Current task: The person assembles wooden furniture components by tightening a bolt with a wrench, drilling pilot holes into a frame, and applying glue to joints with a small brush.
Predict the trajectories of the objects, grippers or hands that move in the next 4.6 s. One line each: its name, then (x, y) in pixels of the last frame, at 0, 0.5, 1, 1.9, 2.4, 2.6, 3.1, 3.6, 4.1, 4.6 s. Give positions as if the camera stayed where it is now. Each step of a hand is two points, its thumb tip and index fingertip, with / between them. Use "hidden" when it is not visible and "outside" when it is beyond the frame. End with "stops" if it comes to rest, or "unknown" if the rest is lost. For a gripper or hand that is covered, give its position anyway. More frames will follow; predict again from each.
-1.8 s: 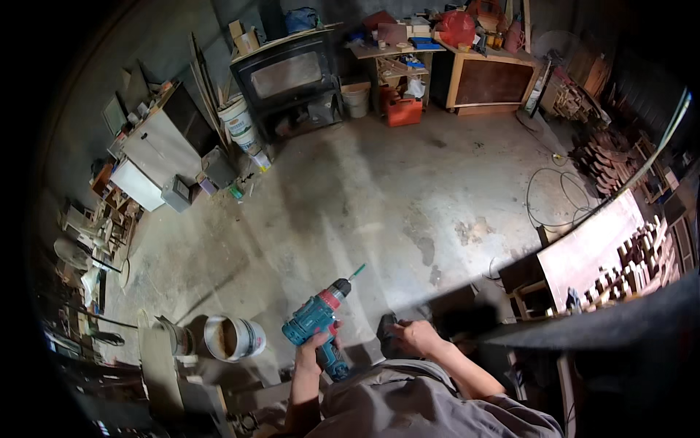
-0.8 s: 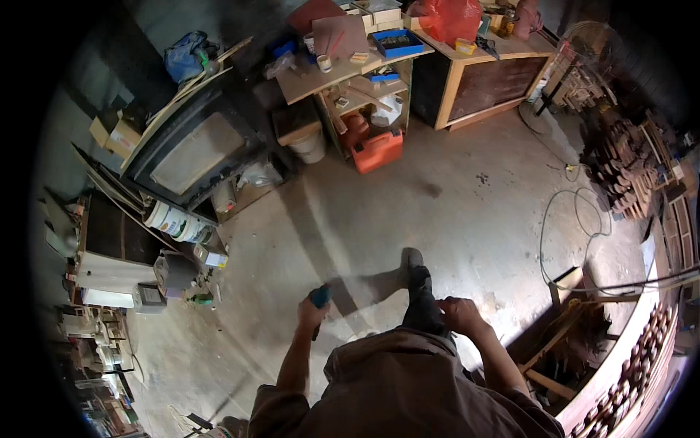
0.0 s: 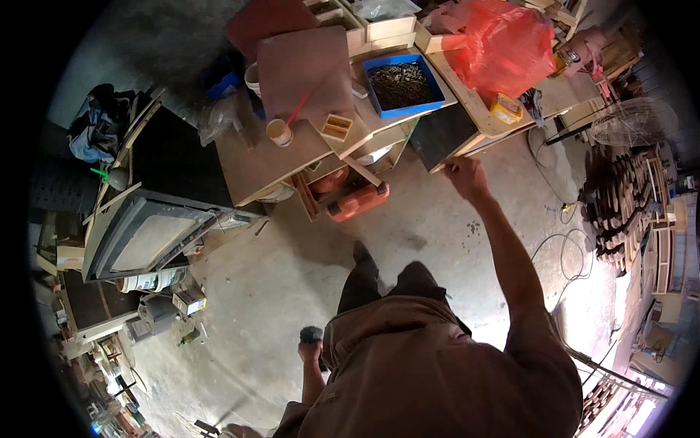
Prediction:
teal cordless drill with red collar: (311, 336) (327, 327) (378, 336) (375, 369) outside outside outside outside outside outside
left hand: (320, 338)/(313, 340) (341, 324)/(332, 324) (392, 331)/(382, 333) (381, 363)/(377, 366) outside outside outside outside outside outside
right hand: (443, 169)/(444, 166) (419, 94)/(414, 95) (416, 89)/(414, 88) (339, 149)/(335, 143) outside outside outside outside outside outside

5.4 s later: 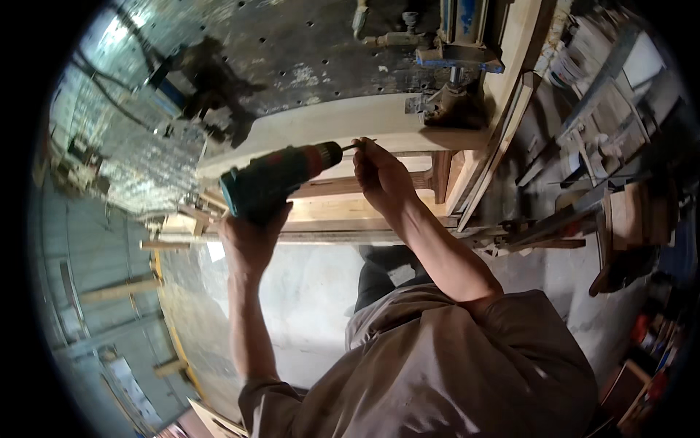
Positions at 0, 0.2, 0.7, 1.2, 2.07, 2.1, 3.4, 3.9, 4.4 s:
teal cordless drill with red collar: (273, 177) (287, 115) (259, 133) (263, 116) (339, 73) (339, 73) (394, 47) (390, 50) (271, 69)
small metal screw: (364, 142) (371, 115) (357, 88) (365, 99) hidden hidden hidden hidden hidden
left hand: (286, 204)/(268, 193) (286, 144)/(276, 131) (268, 152)/(264, 144) (270, 136)/(268, 123) (326, 93)/(323, 82) (327, 93)/(323, 82) (354, 51)/(348, 44) (353, 60)/(348, 53) (276, 89)/(257, 71)
right hand: (371, 143)/(363, 141) (377, 122)/(374, 114) (403, 106)/(403, 99) (426, 117)/(428, 97) (426, 115)/(427, 92) (426, 115)/(428, 93) (423, 116)/(429, 102) (423, 114)/(425, 93) (408, 180)/(409, 157)

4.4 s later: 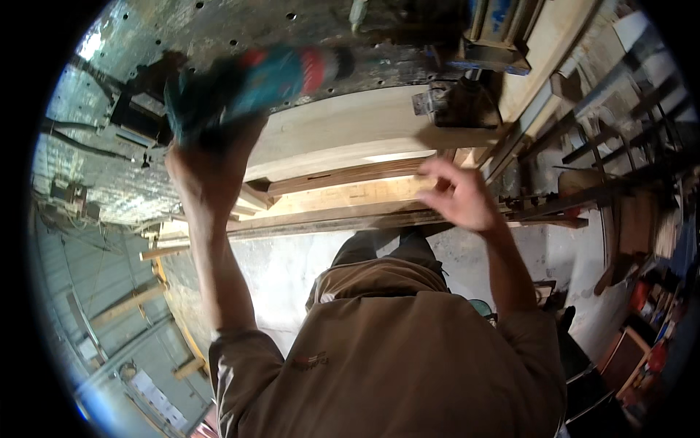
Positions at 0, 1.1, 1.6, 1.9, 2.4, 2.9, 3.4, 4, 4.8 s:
teal cordless drill with red collar: (249, 90) (374, 360) (339, 390) (333, 382) (353, 379) hidden hidden hidden hidden
left hand: (261, 115)/(233, 94) (271, 285)/(268, 287) (299, 305)/(300, 304) (308, 345)/(310, 339) (294, 360)/(294, 356) (302, 363)/(302, 358) (332, 389)/(341, 389) outside (158, 396)/(154, 394)
right hand: (422, 194)/(423, 169) (359, 359)/(360, 359) (329, 391)/(335, 389) (325, 387)/(334, 385) (351, 383)/(352, 384) (350, 367)/(350, 366) (342, 384)/(348, 378) (322, 391)/(324, 386) (245, 378)/(244, 371)

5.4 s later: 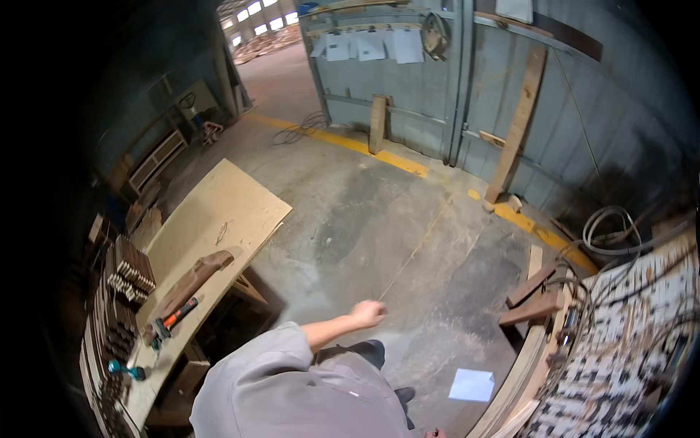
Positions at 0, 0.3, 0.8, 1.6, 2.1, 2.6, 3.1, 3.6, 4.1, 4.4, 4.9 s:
left hand: (382, 318)/(382, 315) (333, 325)/(330, 324) (514, 185)/(517, 180) (678, 171)/(683, 168) (685, 184)/(692, 184) (687, 184)/(692, 183) (684, 189)/(688, 186) (683, 189)/(688, 185) (676, 177)/(681, 171) (604, 252)/(607, 254) (512, 318)/(514, 316)
right hand: (425, 432)/(431, 429) (472, 391)/(476, 387) (495, 326)/(498, 328) (536, 268)/(531, 274) (542, 240)/(539, 249) (541, 237)/(539, 247) (544, 235)/(540, 243) (534, 231)/(532, 242) (511, 254)/(507, 261) (475, 287)/(471, 296) (401, 357)/(396, 367)

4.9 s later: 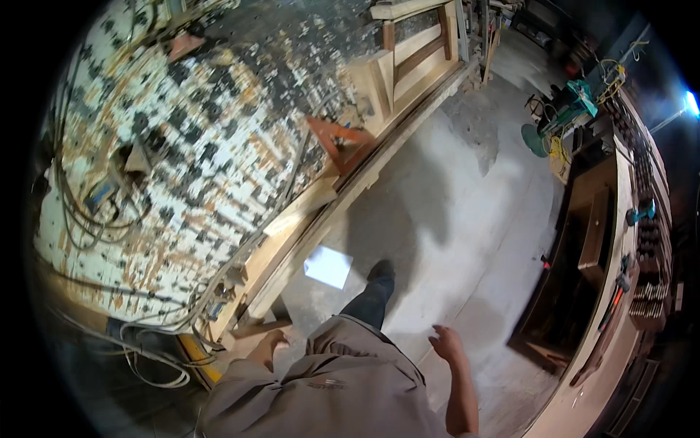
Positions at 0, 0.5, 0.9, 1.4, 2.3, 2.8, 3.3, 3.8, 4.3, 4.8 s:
left hand: (290, 343)/(287, 343) (411, 144)/(411, 143) (396, 124)/(395, 124) (380, 68)/(372, 57) (394, 46)/(376, 49) (386, 48)/(374, 47) (427, 75)/(421, 75) (437, 76)/(435, 76) (465, 71)/(465, 74) (447, 37)/(443, 38)
right hand: (432, 339)/(436, 326) (483, 285)/(483, 282) (516, 204)/(515, 204) (527, 190)/(526, 192) (520, 164)/(520, 168) (528, 115)/(526, 117) (533, 134)/(533, 136) (525, 119)/(525, 125) (541, 144)/(539, 148) (541, 134)/(537, 138)

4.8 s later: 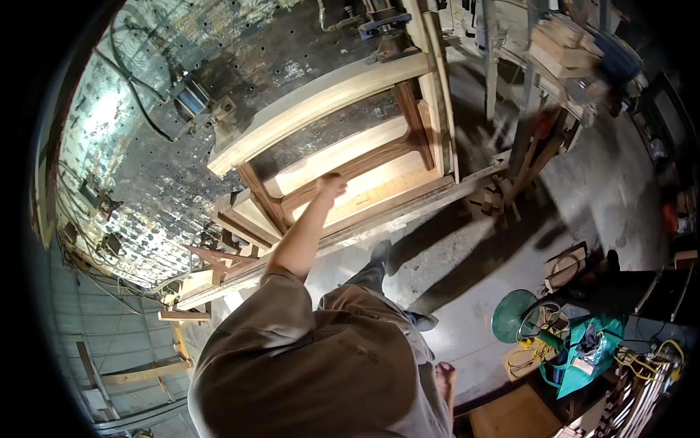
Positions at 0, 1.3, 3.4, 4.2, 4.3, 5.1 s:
dark brown wooden frame: (350, 170) (350, 170) (354, 184) (350, 218) (351, 219) (423, 260)
curved gray-faced board: hidden (324, 131) (284, 101) stops
left hand: (347, 180)/(345, 177) (310, 136)/(315, 134) (354, 184)/(351, 178) (348, 222)/(351, 206) (347, 225)/(351, 208) (350, 273)/(356, 259)
right hand: (442, 364)/(436, 362) (456, 323)/(458, 321) (439, 162)/(447, 142) (455, 166)/(472, 148) (456, 167)/(471, 150) (504, 218)/(530, 204)

